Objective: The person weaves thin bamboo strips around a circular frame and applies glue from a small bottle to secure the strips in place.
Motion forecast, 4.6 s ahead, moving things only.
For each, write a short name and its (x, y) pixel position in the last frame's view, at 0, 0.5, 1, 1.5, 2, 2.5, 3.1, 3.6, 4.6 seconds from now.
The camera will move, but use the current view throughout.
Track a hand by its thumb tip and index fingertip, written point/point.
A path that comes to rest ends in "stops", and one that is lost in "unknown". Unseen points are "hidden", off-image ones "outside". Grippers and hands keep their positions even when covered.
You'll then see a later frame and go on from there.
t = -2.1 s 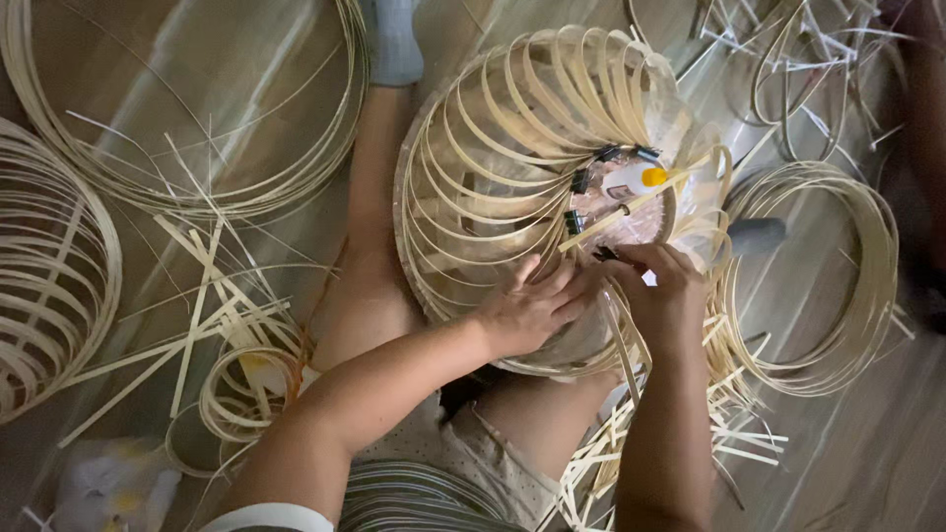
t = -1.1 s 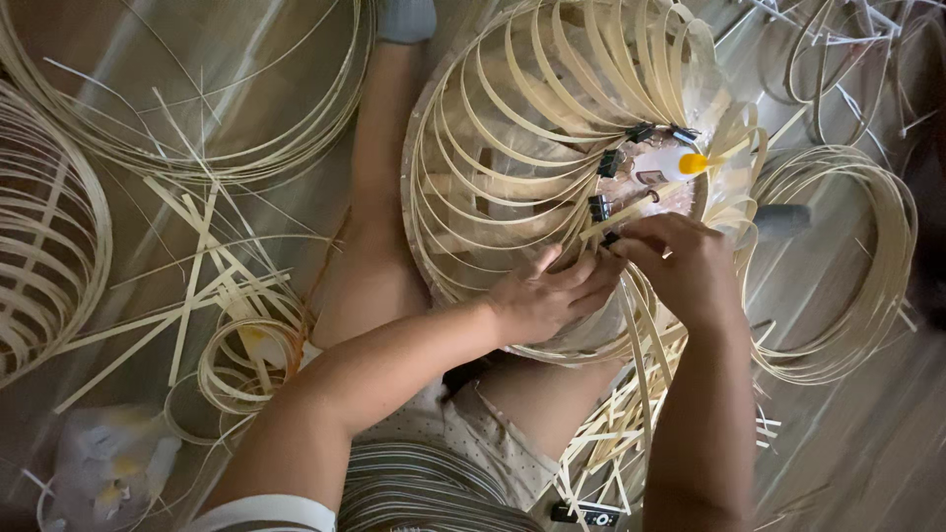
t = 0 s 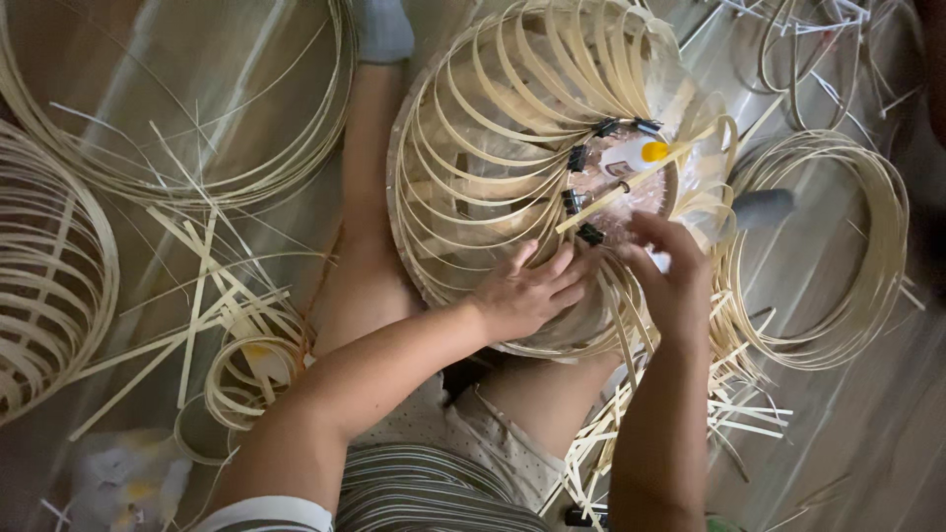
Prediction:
round woven bamboo frame on mold: (559, 177) (575, 193) (574, 230) (578, 244) (588, 165) (546, 202) (528, 216) (535, 232) (506, 249)
left hand: (563, 298)/(588, 275) (563, 303)/(590, 276) (577, 312)/(604, 282) (506, 376)/(530, 349) (444, 313)/(453, 296) (411, 287)/(398, 269) (422, 305)/(411, 282) (436, 318)/(454, 288) (428, 325)/(464, 297)
right hand: (622, 252)/(635, 222) (530, 406)/(534, 379) (582, 365)/(596, 344) (623, 408)/(641, 395) (602, 461)/(624, 450) (496, 340)/(484, 318) (479, 319)/(469, 296) (654, 371)/(685, 356) (532, 336)/(546, 335)

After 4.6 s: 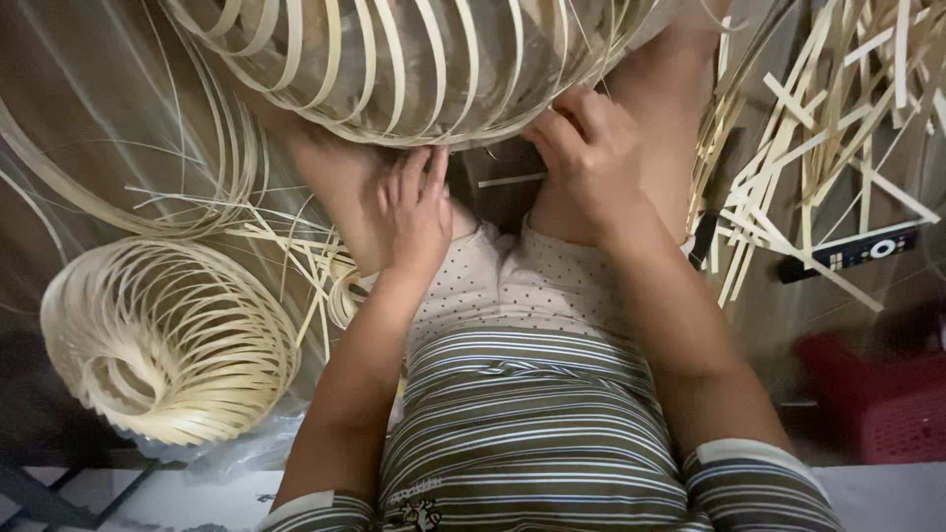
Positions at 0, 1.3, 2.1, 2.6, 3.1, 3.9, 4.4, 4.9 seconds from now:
round woven bamboo frame on mold: (414, 52) (399, 45) (378, 1) (384, 26) (338, 11) (341, 29) outside outside
flat bamboo strip: hidden hidden hidden (647, 144) (585, 125) (583, 139) (675, 73) (608, 126)
left hand: (445, 195)/(441, 144) (459, 188)/(469, 140) (445, 178)/(445, 155) (446, 184)/(444, 167) (488, 197)/(496, 149) (483, 197)/(497, 154) (486, 188)/(465, 154) (361, 166)/(360, 141)
right hand: (529, 128)/(537, 116) (536, 144)/(534, 120) (809, 124)/(801, 111) (615, 157)/(617, 143) (556, 117)/(559, 108) (558, 114)/(569, 115) outside (630, 92)/(613, 68)

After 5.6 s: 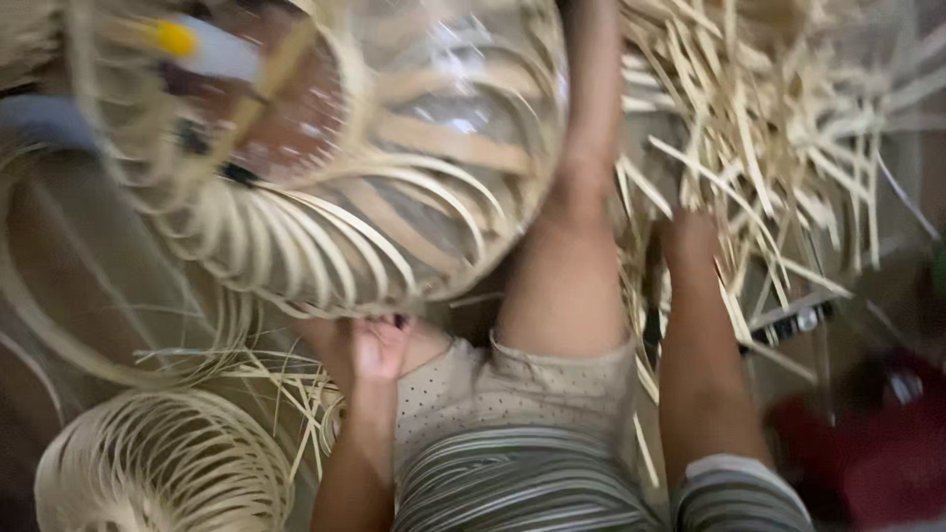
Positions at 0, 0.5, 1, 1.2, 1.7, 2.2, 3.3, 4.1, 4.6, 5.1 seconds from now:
round woven bamboo frame on mold: (318, 133) (348, 134) (344, 132) (344, 132) (344, 132) (344, 132) (337, 121) stops
flat bamboo strip: (635, 209) (747, 161) (461, 323) (456, 309) (452, 321) (360, 341) (413, 277) (410, 272) (392, 204) (426, 188)
left hand: (356, 305)/(369, 287) (434, 336)/(441, 319) (477, 333)/(479, 318) (454, 317)/(453, 302) (427, 325)/(427, 314) (324, 317)/(316, 309) (360, 276)/(329, 242) (367, 266)/(328, 229) (368, 270)/(327, 224) (380, 281)/(318, 228)
right hand: (659, 217)/(674, 209) (721, 178)/(725, 170) (478, 338)/(457, 295) (503, 322)/(493, 292) (500, 331)/(507, 339) (566, 265)/(557, 243) (389, 230)/(378, 224) (388, 226)/(377, 223) (443, 227)/(412, 216) (450, 199)/(442, 195)

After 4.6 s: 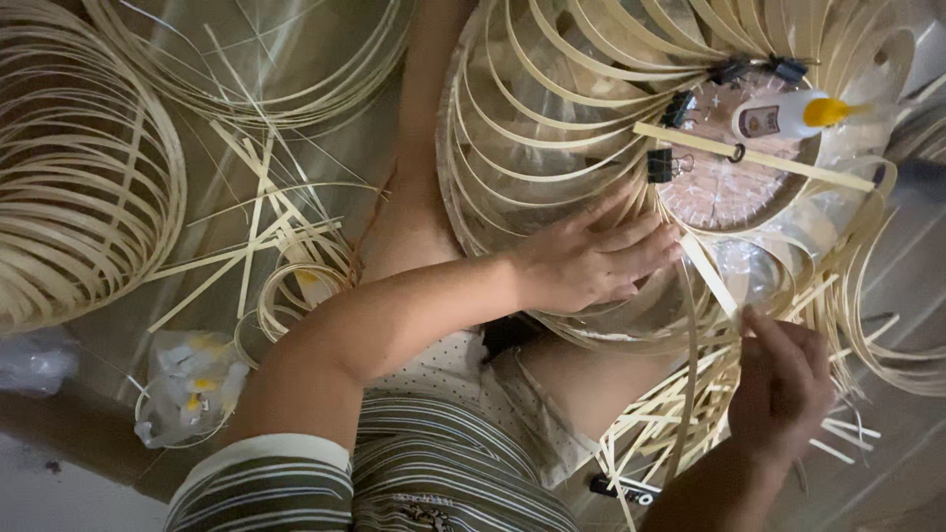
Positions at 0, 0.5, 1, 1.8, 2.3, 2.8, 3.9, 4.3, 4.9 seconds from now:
round woven bamboo frame on mold: (673, 163) (674, 160) (676, 165) (672, 168) (673, 166) (668, 163) (704, 172) (663, 191) (686, 135)
flat bamboo strip: (717, 284) (714, 286) (711, 281) (712, 280) (711, 277) (724, 351) (763, 354) (757, 345) (746, 330)
left hand: (642, 293)/(679, 246) (642, 309)/(689, 251) (642, 313)/(689, 257) (646, 317)/(692, 258) (646, 318)/(695, 256) (636, 303)/(681, 247) (669, 302)/(714, 255) (654, 309)/(705, 264) (651, 276)/(707, 225)
right hand: (733, 337)/(745, 319) (721, 310)/(727, 306) (713, 307)/(717, 302) (706, 298)/(712, 299) (703, 296)/(710, 294) (699, 371)/(711, 360) (605, 388)/(602, 386) (759, 421)/(747, 409) (755, 425)/(740, 414)

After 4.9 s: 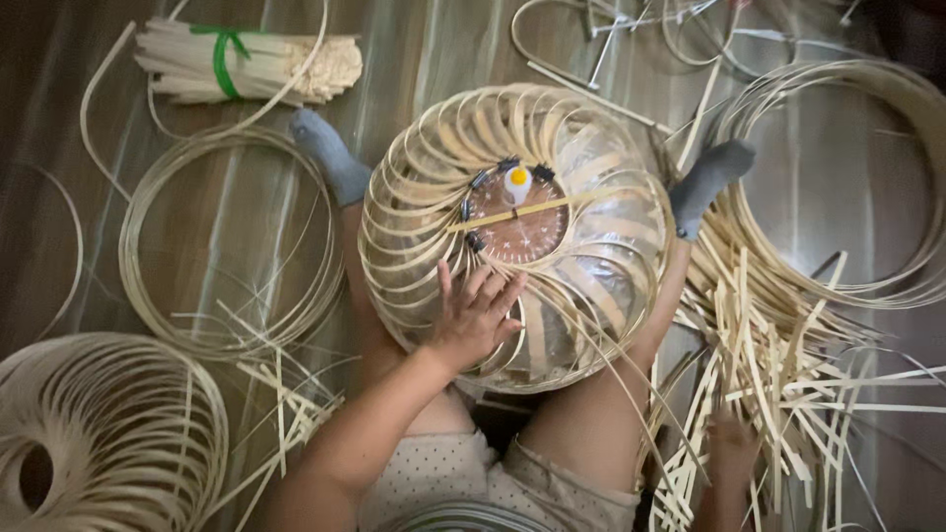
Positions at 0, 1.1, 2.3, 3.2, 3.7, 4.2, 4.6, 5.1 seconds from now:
round woven bamboo frame on mold: (517, 236) (541, 233) (533, 231) (532, 240) (523, 234) stops
white glue bottle with yellow cap: (517, 185) (517, 185) (517, 185) (553, 197) (595, 296) (582, 318) (574, 312) (575, 310)
flat bamboo strip: (599, 328) (638, 382) (626, 343) hidden hidden hidden hidden hidden
left hand: (523, 326)/(522, 277) (525, 336)/(525, 287) (543, 335)/(542, 280) (553, 343)/(550, 293) (555, 333)/(548, 283) stops
right hand: (725, 413)/(715, 412) (686, 481)/(699, 487) (746, 420)/(752, 419) (550, 222)/(571, 172) (589, 301)/(603, 274) (569, 322)/(594, 299) (561, 316)/(587, 295) (566, 312)/(589, 293)

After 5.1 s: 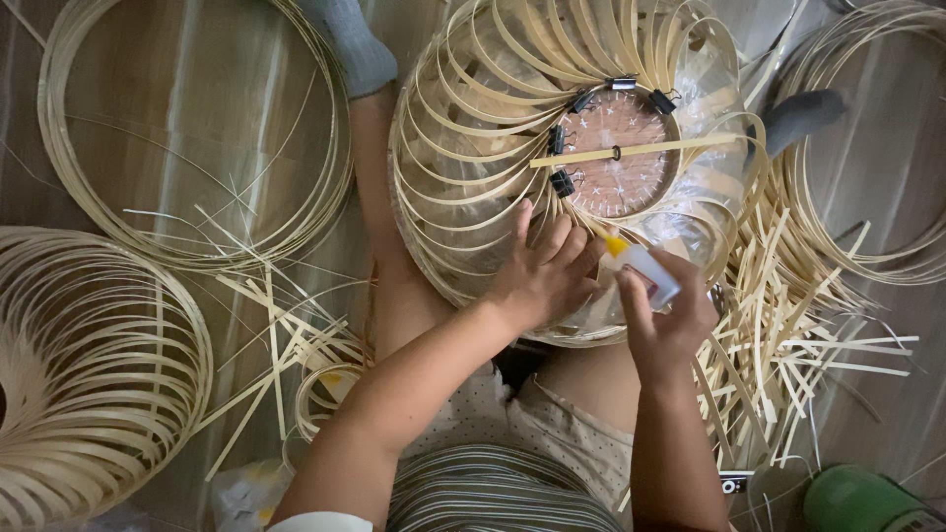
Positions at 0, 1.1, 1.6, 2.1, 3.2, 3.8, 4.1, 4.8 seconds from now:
white glue bottle with yellow cap: (643, 270) (649, 272) (632, 263) (707, 196) (630, 124) stops
black binder clip: (661, 102) (661, 102) (661, 102) (661, 102) (680, 92) (594, 215) stops
right hand: (626, 269)/(659, 251) (630, 269)/(660, 252) (617, 265)/(649, 247) (681, 212)/(692, 180) (683, 99)/(702, 90) (604, 217)/(613, 201) (603, 215)/(608, 196) (623, 273)/(646, 233)

